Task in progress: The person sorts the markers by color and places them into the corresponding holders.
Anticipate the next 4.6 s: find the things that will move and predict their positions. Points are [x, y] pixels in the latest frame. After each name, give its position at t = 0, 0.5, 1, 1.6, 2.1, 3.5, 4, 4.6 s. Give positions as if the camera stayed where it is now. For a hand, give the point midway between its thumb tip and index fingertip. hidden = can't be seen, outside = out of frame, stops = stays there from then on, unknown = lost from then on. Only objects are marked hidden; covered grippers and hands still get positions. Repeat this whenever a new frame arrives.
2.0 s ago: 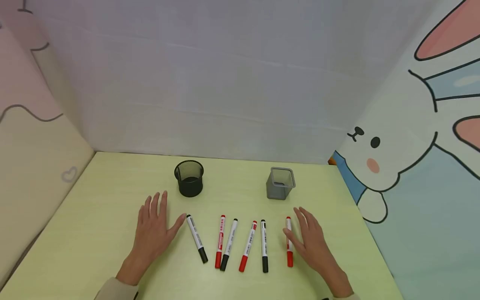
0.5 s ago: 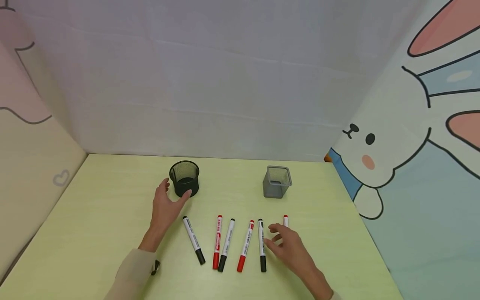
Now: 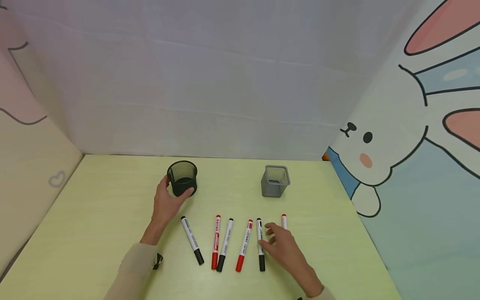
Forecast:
white marker with black cap: [260, 244] [260, 244] [260, 245] [262, 244] [264, 243] [254, 210] [243, 193] [235, 181]
right hand: [259, 236] [257, 237] [257, 238] [258, 237] [259, 237] [253, 204] [243, 189] [235, 178]

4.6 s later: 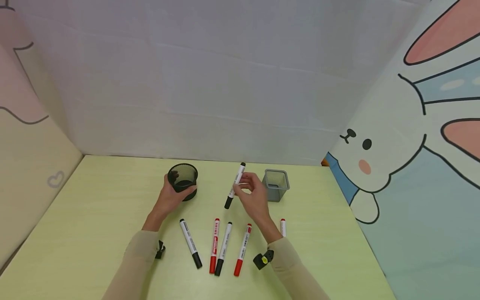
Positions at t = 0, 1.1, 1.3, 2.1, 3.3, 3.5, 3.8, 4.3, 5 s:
white marker with black cap: [235, 185] [219, 182] [216, 179] [199, 172] [179, 184] [177, 189] [176, 192] [176, 187] [179, 185]
left hand: [183, 179] [184, 188] [183, 188] [183, 188] [186, 187] [186, 188] [183, 189] stops
right hand: [235, 182] [220, 179] [217, 177] [200, 170] [176, 183] [174, 186] [172, 191] [173, 191] [185, 184]

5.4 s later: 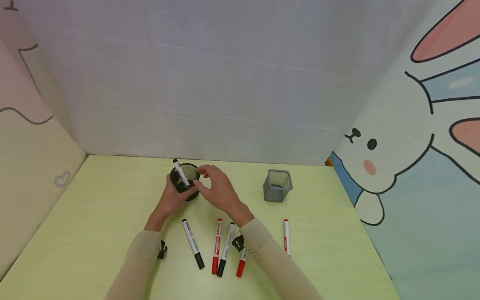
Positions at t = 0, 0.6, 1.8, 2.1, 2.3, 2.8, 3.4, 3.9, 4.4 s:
white marker with black cap: [227, 249] [227, 249] [227, 249] [227, 249] [227, 249] [222, 243] [225, 242] [226, 241] [227, 237]
right hand: [195, 178] [208, 187] [228, 216] [227, 225] [226, 228] [225, 233] [226, 234] [226, 232] [229, 228]

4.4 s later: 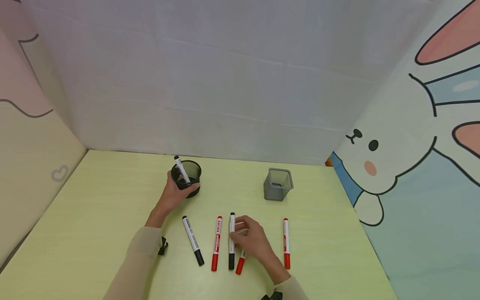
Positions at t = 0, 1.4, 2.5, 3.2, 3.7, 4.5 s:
white marker with black cap: [232, 241] [226, 196] [214, 161] [200, 158] [189, 167] [179, 178]
right hand: [230, 228] [228, 185] [217, 153] [202, 152] [187, 160] [175, 174]

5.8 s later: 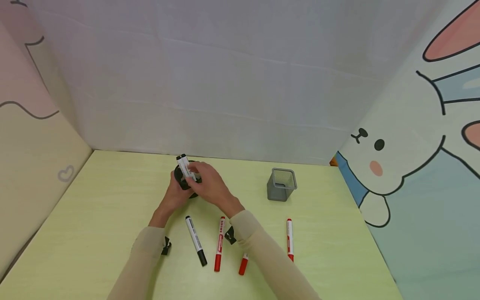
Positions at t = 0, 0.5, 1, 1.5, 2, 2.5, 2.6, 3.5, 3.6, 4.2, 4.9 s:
white marker with black cap: [196, 241] [196, 241] [196, 241] [196, 241] [196, 241] [196, 241] [196, 241] [201, 235] [201, 233] [209, 224] [215, 198]
right hand: [186, 173] [196, 175] [204, 184] [207, 201] [204, 216] [194, 232] [191, 234] [195, 230] [197, 227] [204, 218] [213, 192]

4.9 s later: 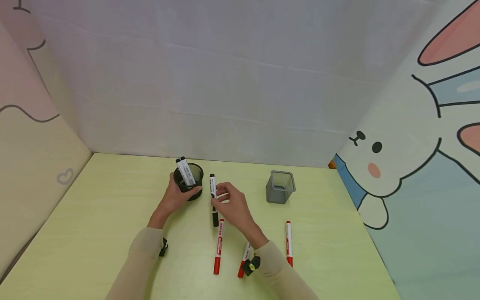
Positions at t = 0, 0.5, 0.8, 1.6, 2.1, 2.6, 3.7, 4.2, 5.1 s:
white marker with black cap: [214, 200] [217, 181] [214, 172] [208, 158] [199, 160] [197, 166] [190, 172] stops
right hand: [212, 194] [215, 177] [214, 168] [208, 154] [199, 157] [196, 163] [198, 168] [201, 171] [213, 178]

